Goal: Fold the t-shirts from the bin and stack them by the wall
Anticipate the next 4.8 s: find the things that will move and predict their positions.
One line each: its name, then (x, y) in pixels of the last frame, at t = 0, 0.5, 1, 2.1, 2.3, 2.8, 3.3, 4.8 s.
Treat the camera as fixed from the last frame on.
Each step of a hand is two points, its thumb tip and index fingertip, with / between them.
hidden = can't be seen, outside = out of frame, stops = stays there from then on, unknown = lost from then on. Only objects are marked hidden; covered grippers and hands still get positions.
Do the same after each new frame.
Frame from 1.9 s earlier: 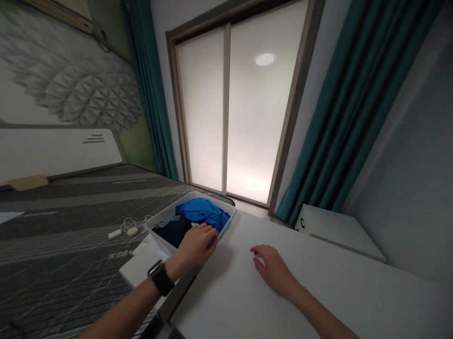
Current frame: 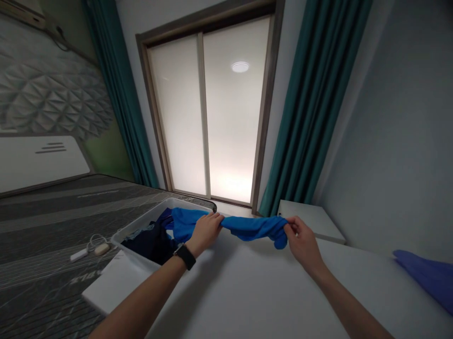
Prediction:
bright blue t-shirt: (234, 226) (274, 260) (267, 262) (282, 272) (271, 270) (284, 276) (285, 265) (285, 231)
left hand: (220, 224)/(224, 223) (275, 248)/(281, 244) (260, 271)/(265, 271) (254, 245)/(250, 258) (246, 236)/(246, 244) (249, 245)/(255, 243) (251, 226)/(253, 231) (255, 216)/(258, 220)
right hand: (284, 222)/(283, 227) (317, 254)/(316, 260) (313, 272)/(310, 262) (325, 276)/(316, 272) (305, 298)/(300, 267) (339, 278)/(327, 268) (319, 246)/(306, 241) (310, 245)/(306, 243)

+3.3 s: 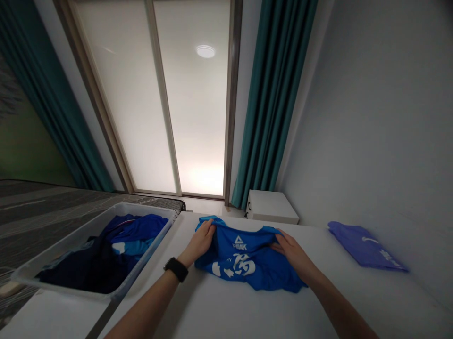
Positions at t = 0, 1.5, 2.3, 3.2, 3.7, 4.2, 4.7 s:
bright blue t-shirt: (246, 257) (249, 222) (242, 201) (240, 240) (241, 236) (244, 242) (242, 244)
left hand: (214, 224)/(217, 228) (220, 212)/(223, 216) (208, 184)/(210, 189) (197, 239)/(192, 247) (190, 250)/(192, 247) (205, 231)/(204, 236) (195, 248)/(193, 251)
right hand: (274, 233)/(264, 230) (269, 232)/(266, 230) (277, 193)/(270, 189) (285, 248)/(275, 247) (298, 262)/(289, 257) (284, 241)/(276, 241) (289, 263)/(285, 267)

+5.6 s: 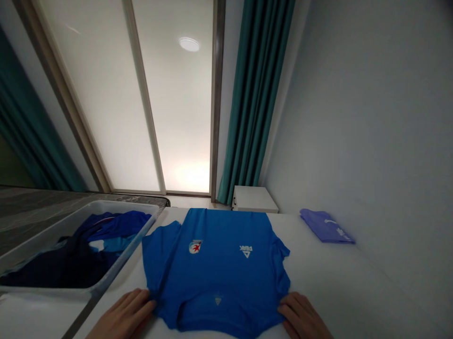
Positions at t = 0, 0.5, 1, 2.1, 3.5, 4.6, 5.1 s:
bright blue t-shirt: (221, 264) (224, 265) (221, 261) (223, 253) stops
left hand: (147, 311)/(157, 304) (224, 272)/(238, 263) (250, 274)/(256, 254) (267, 254)/(271, 249) (290, 288)/(295, 263) (294, 287)/(289, 261) (279, 265)/(277, 248)
right hand: (290, 310)/(280, 310) (291, 291)/(280, 290) (290, 274)/(285, 268) (297, 241)/(293, 237) (315, 252)/(305, 246) (297, 243)/(294, 239) (307, 253)/(301, 243)

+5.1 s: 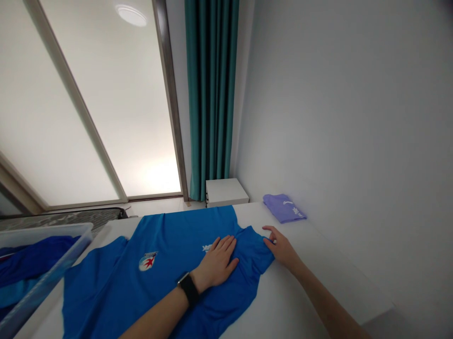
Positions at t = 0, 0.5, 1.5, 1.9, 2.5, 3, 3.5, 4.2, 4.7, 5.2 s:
left hand: (240, 260)/(239, 241) (241, 262)/(239, 241) (244, 280)/(239, 241) (244, 281)/(238, 241) (251, 289)/(245, 254) (237, 293)/(234, 258) (108, 276)/(107, 254) (98, 297)/(95, 273) (169, 282)/(172, 254) (179, 272)/(179, 246)
right hand: (267, 239)/(263, 230) (271, 240)/(268, 236) (253, 254)/(247, 236) (244, 244)/(246, 231) (243, 244)/(245, 229) (243, 240)/(248, 225) (167, 263)/(168, 245) (141, 271)/(148, 249) (219, 262)/(223, 242) (228, 258)/(232, 238)

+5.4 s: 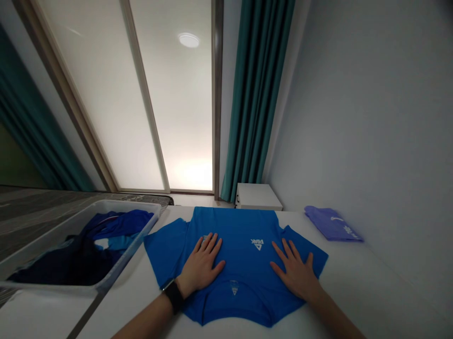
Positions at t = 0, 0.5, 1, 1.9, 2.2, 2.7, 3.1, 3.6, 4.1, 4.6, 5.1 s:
bright blue t-shirt: (234, 256) (234, 256) (234, 256) (234, 256) (234, 256) (234, 256) (234, 256) (234, 256) (234, 256) (239, 251) (240, 249)
left hand: (224, 263)/(223, 240) (225, 272)/(224, 247) (197, 257)/(195, 236) (166, 270)/(158, 250) (160, 268)/(156, 250) (171, 273)/(174, 250) (175, 272)/(179, 248) (247, 267)/(257, 248) (290, 233)/(296, 237) (292, 233)/(296, 231) (286, 226)/(292, 230)

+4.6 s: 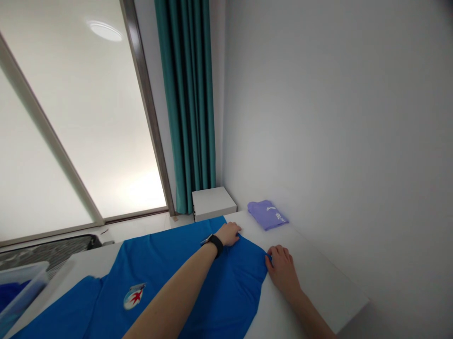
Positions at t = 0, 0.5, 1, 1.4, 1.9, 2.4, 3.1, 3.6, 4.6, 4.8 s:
bright blue t-shirt: (174, 287) (171, 288) (166, 290) (166, 291) stops
left hand: (238, 238)/(242, 233) (230, 233)/(236, 235) (218, 234)/(219, 239) (219, 238)/(220, 231) (214, 248)/(214, 230) (208, 248)/(211, 233) (207, 253)/(211, 244) (206, 253)/(211, 246) (201, 255)/(206, 249) (213, 263)/(220, 250)
right hand: (269, 256)/(268, 258) (247, 257)/(243, 253) (202, 276)/(194, 274) (228, 278)/(222, 274) (247, 305)/(248, 308) (244, 323)/(236, 313) (249, 324)/(239, 325) (236, 248)/(228, 248) (231, 234)/(227, 227) (233, 236)/(227, 231)

